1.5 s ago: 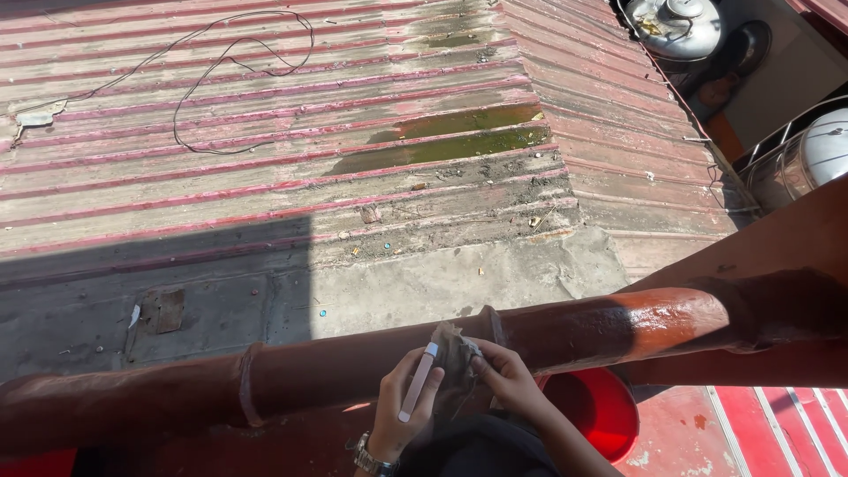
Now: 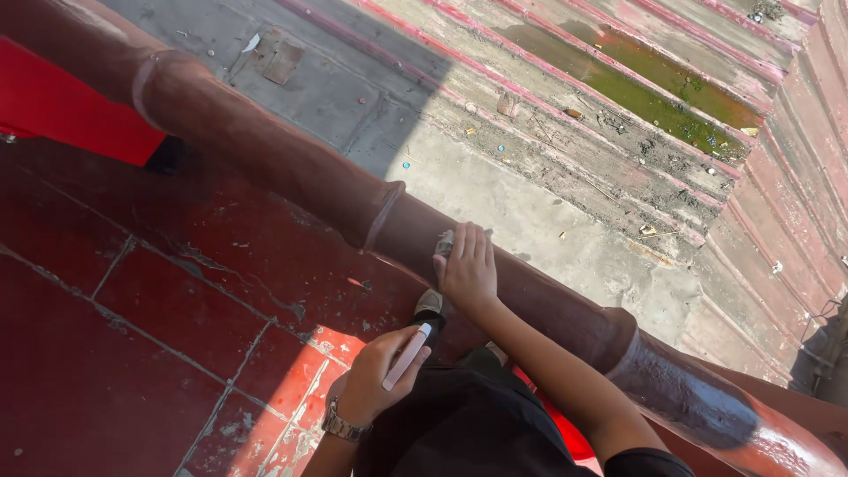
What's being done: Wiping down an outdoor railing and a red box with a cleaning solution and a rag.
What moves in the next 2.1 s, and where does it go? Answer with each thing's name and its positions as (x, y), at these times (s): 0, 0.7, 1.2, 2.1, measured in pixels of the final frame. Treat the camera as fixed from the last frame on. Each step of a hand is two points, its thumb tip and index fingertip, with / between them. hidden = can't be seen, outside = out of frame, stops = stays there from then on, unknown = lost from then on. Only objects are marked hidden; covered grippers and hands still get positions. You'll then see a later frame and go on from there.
gray cleaning rag: (447, 244) (579, 263) (544, 314) (319, 183)
slim pink spray bottle: (407, 356) (404, 383) (336, 382) (139, 325)
left hand: (429, 351)/(423, 329) (421, 369)/(414, 353) (351, 368)/(345, 354) (154, 315)/(155, 296)
right hand: (437, 255)/(463, 226) (614, 258)/(599, 244) (562, 301)/(566, 286) (298, 214)/(327, 157)

